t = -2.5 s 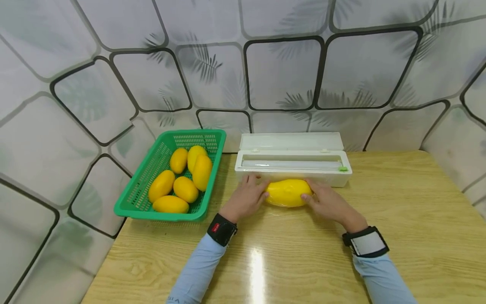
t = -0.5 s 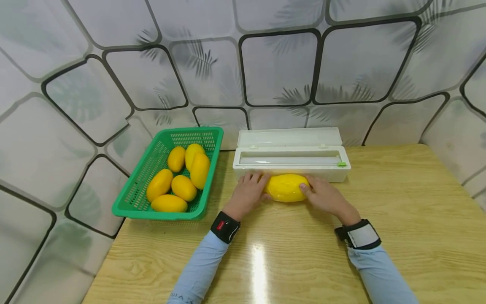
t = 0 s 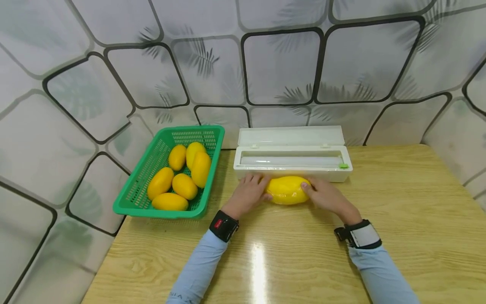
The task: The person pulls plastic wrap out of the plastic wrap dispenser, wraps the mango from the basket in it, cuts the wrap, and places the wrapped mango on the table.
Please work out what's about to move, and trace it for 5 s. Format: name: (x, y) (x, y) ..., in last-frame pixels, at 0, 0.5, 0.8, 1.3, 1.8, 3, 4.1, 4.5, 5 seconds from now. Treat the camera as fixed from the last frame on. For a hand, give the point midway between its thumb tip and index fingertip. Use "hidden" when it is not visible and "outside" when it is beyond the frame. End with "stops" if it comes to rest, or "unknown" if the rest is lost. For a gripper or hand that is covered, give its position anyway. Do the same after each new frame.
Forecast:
right hand: (302, 182) (302, 184) (301, 184) (303, 180) (284, 195) (293, 186) (294, 183) stops

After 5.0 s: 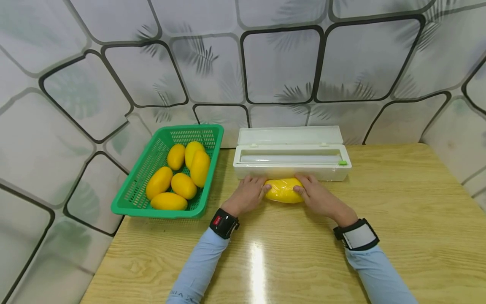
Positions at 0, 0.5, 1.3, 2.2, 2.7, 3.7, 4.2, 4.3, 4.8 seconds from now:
left hand: (269, 182) (269, 182) (267, 180) (277, 190) (275, 190) (276, 187) stops

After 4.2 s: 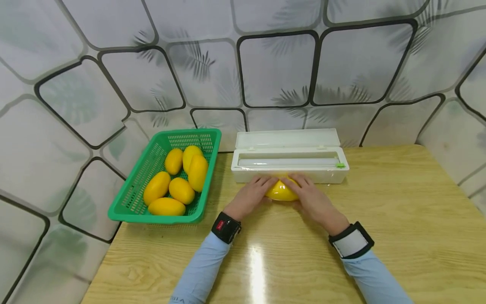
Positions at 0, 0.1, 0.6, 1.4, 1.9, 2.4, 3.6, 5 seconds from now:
right hand: (288, 192) (287, 191) (290, 188) (293, 186) stops

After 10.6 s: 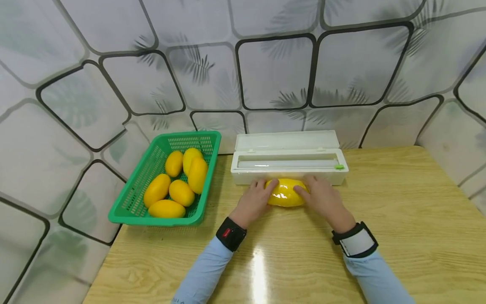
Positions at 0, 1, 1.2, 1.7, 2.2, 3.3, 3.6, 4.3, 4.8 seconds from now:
right hand: (298, 184) (292, 194) (292, 193) (296, 190) stops

